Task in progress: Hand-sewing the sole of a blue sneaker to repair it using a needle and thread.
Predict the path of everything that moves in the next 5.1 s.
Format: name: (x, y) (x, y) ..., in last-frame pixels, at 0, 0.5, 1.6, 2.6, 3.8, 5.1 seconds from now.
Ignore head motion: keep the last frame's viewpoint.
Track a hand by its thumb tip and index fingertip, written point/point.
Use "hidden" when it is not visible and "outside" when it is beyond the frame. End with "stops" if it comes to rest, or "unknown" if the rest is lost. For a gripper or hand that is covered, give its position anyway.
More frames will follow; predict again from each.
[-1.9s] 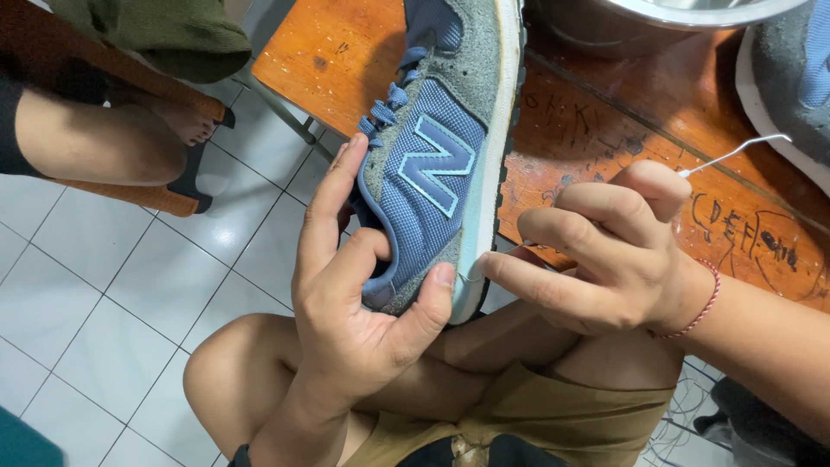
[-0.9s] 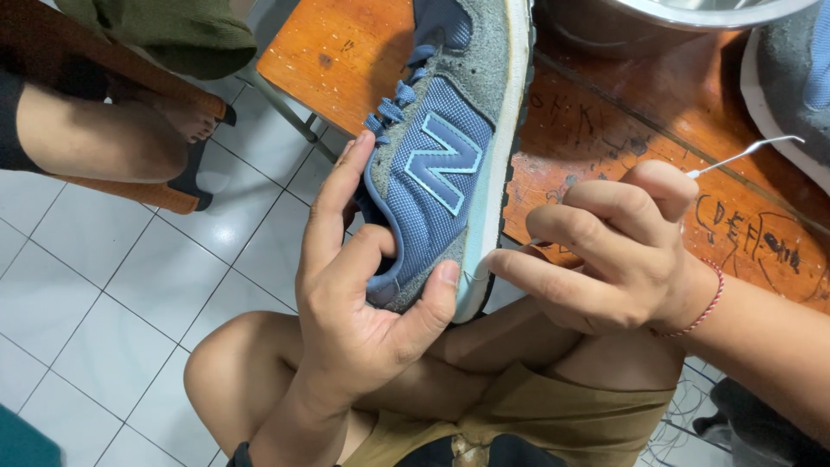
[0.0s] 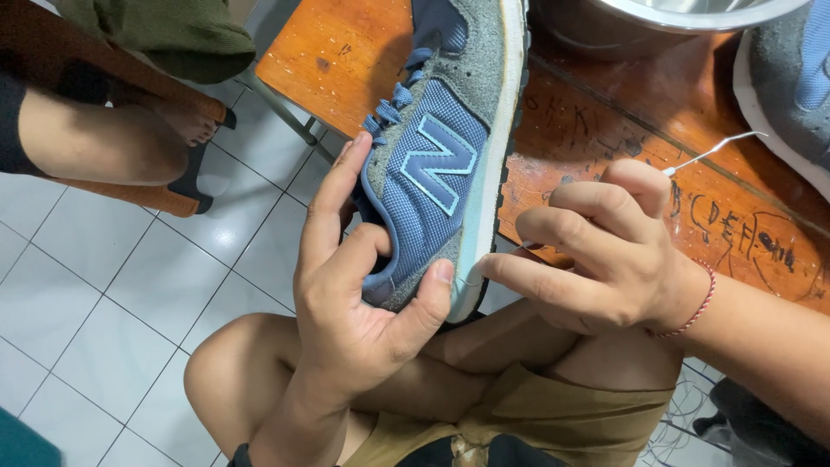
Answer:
blue and gray sneaker: (449, 127) (449, 127) (447, 126) (448, 128) (448, 128) (444, 181)
double-ended metal hook tool: (610, 205) (616, 203) (633, 188) (626, 186) (625, 185) (677, 141)
left hand: (444, 270)/(401, 275) (445, 273)/(399, 273) (440, 270)/(401, 272) (403, 261)/(405, 278) (445, 268)/(405, 272) (437, 317)/(396, 325)
right hand: (505, 247)/(482, 249) (502, 242)/(484, 242) (522, 212)/(489, 214) (522, 207)/(498, 205) (523, 210)/(501, 207) (574, 156)/(561, 160)

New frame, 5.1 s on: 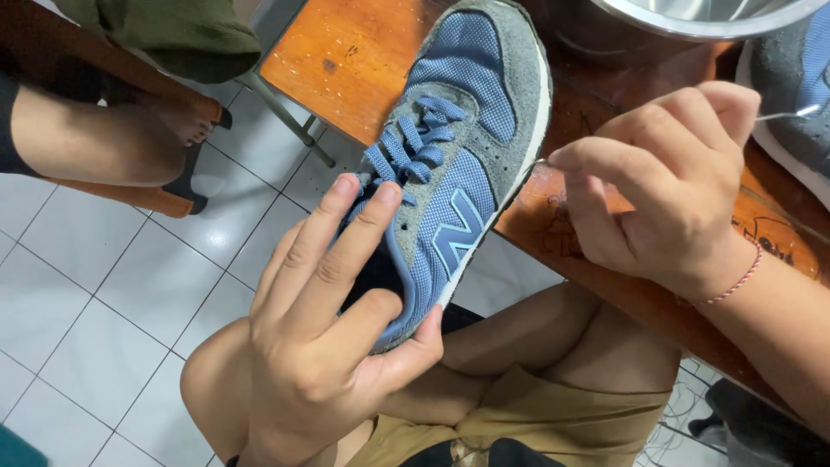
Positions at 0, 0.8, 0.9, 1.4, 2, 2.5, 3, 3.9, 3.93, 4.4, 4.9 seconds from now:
blue and gray sneaker: (444, 175) (453, 174) (453, 174) (454, 175) (453, 173) (453, 176) (446, 171) (422, 117) (422, 116) (428, 111) (418, 143)
double-ended metal hook tool: (674, 136) (674, 138) (674, 138) (665, 137) (669, 137) (656, 138) (665, 133) (590, 208) (590, 207) (598, 176) (606, 182)
left hand: (436, 312)/(395, 319) (434, 307)/(390, 318) (434, 308)/(389, 320) (435, 313)/(387, 323) (432, 312)/(387, 323) (432, 314)/(386, 325) (429, 311)/(380, 321) (417, 248)/(368, 258) (418, 247)/(370, 257) (443, 249)/(389, 223) (423, 257)/(384, 216)
right hand: (572, 151)/(560, 155) (567, 153)/(542, 172) (562, 152)/(541, 171) (568, 165)/(543, 173) (571, 163)/(543, 171) (567, 172)/(543, 181) (568, 166)/(540, 170) (507, 255)/(479, 256) (507, 257)/(478, 258) (502, 229)/(525, 222) (503, 244)/(559, 255)

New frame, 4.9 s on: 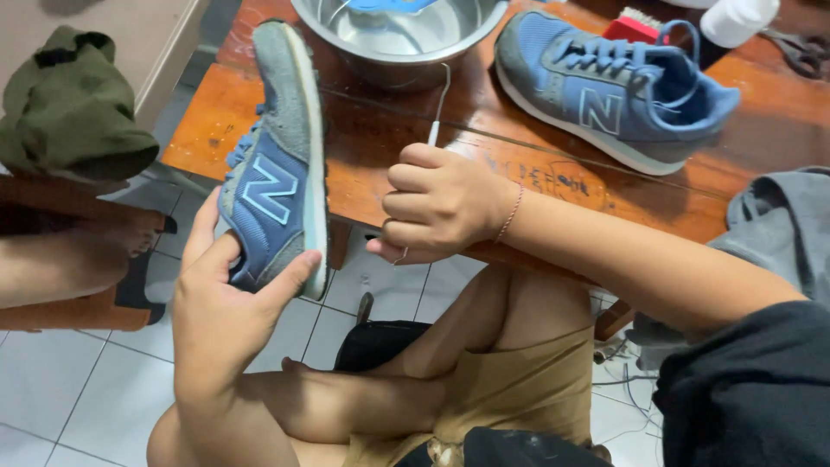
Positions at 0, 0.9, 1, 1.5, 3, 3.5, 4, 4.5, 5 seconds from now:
blue and gray sneaker: (278, 169) (450, 199) (478, 211) (575, 186) (582, 154) stops
blue and gray sneaker: (610, 93) (610, 93) (582, 78) (784, 133) (336, 294) (323, 297) (317, 294) (273, 337) (276, 339)
double-ended metal hook tool: (427, 162) (668, 138) (696, 148) hidden (507, 351) (483, 338) (475, 344) (470, 416) (476, 373)
left hand: (313, 261)/(275, 237) (409, 270)/(400, 256) (424, 270)/(421, 255) (499, 216)/(516, 202) (211, 288)/(297, 242) (200, 297)/(267, 239) (193, 301)/(245, 238) (119, 393)/(163, 305) (119, 414)/(175, 298)
right hand: (367, 230)/(412, 227) (630, 148)/(655, 85) (619, 135)/(635, 109) (826, 238)/outside (458, 343)/(442, 302) (440, 330)/(433, 299) (435, 335)/(428, 305) (441, 423)/(407, 373) (433, 385)/(418, 388)

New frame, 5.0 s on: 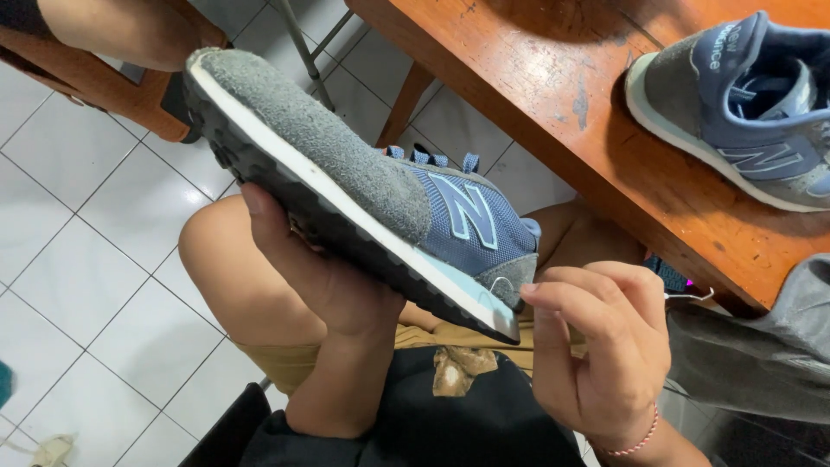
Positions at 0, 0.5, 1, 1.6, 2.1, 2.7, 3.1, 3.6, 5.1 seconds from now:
blue and gray sneaker: (386, 208) (399, 208) (402, 210) (407, 211) (408, 212) (402, 208) (464, 166) (461, 163) (433, 185)
double-ended metal hook tool: (603, 293) (610, 297) (611, 291) (617, 290) (616, 290) (567, 336) (589, 306) (600, 267) (545, 253)
left hand: (247, 203)/(302, 132) (264, 198)/(315, 134) (273, 198)/(319, 135) (277, 199)/(326, 138) (282, 198)/(339, 143) (274, 194)/(329, 137) (426, 222)/(402, 135) (405, 201)/(416, 120) (436, 279)/(435, 283)
right hand: (539, 301)/(533, 291) (528, 291)/(514, 286) (529, 285)/(511, 286) (531, 285)/(520, 288) (523, 286)/(510, 289) (434, 358)/(486, 302) (515, 302)/(583, 196) (573, 287)/(571, 201) (513, 271)/(511, 223)

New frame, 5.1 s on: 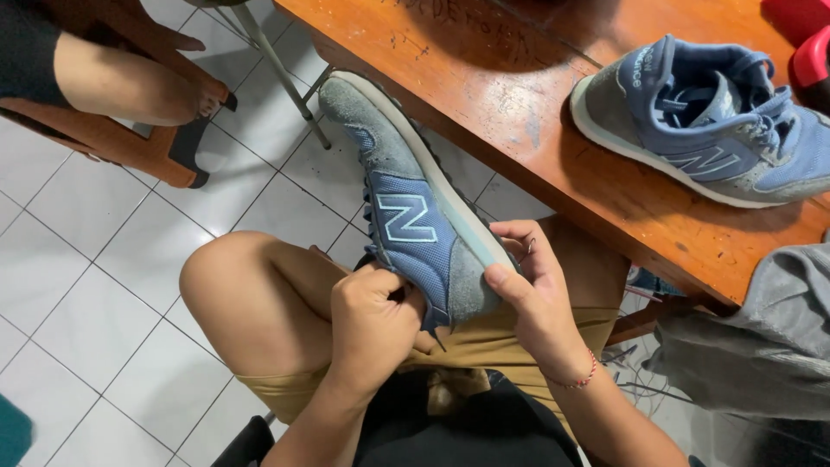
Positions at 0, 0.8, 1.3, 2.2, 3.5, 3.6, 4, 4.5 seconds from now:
blue and gray sneaker: (412, 201) (430, 177) (439, 163) (365, 115) (320, 65) (317, 68) (316, 82) (319, 86)
double-ended metal hook tool: (521, 257) (536, 256) (528, 243) hidden (495, 80) (499, 72) (500, 60) (500, 65)
left hand: (420, 286)/(419, 290) (419, 264)/(432, 256) (419, 274)/(423, 253) (413, 202)/(363, 173) (373, 138)/(345, 137) (365, 137)/(349, 137) (370, 154)/(352, 145) (370, 157)/(353, 154)
right hand: (492, 275)/(489, 232) (514, 270)/(507, 230) (515, 260)/(501, 226) (479, 213)/(467, 142) (429, 126)/(441, 113) (430, 118)/(443, 108) (425, 105)/(428, 101) (426, 111)/(429, 105)

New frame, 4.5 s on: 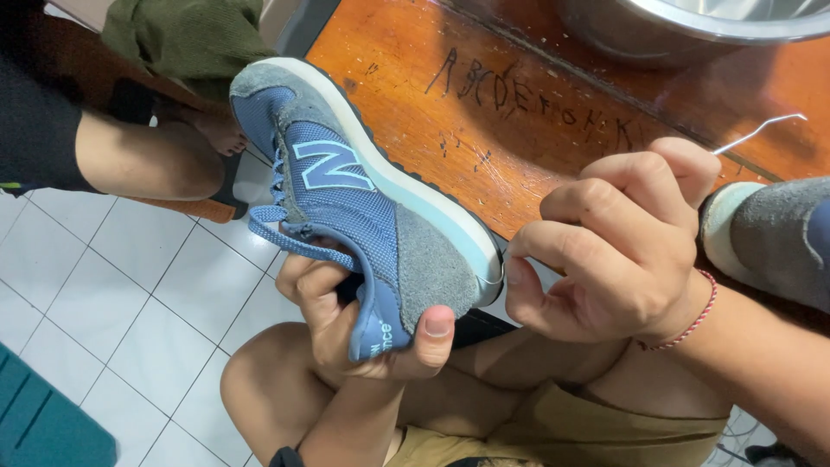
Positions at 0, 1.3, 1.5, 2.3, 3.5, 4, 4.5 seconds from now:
double-ended metal hook tool: (642, 195) (628, 203) (628, 203) (623, 205) (623, 207) stops
left hand: (439, 313)/(414, 290) (434, 319)/(399, 292) (434, 317)/(397, 302) (433, 312)/(399, 296) (428, 312)/(390, 302) (428, 312)/(387, 305) (425, 314)/(376, 304)
right hand: (516, 247)/(522, 245) (512, 252)/(518, 250) (512, 247)/(520, 245) (509, 250)/(514, 247) stops

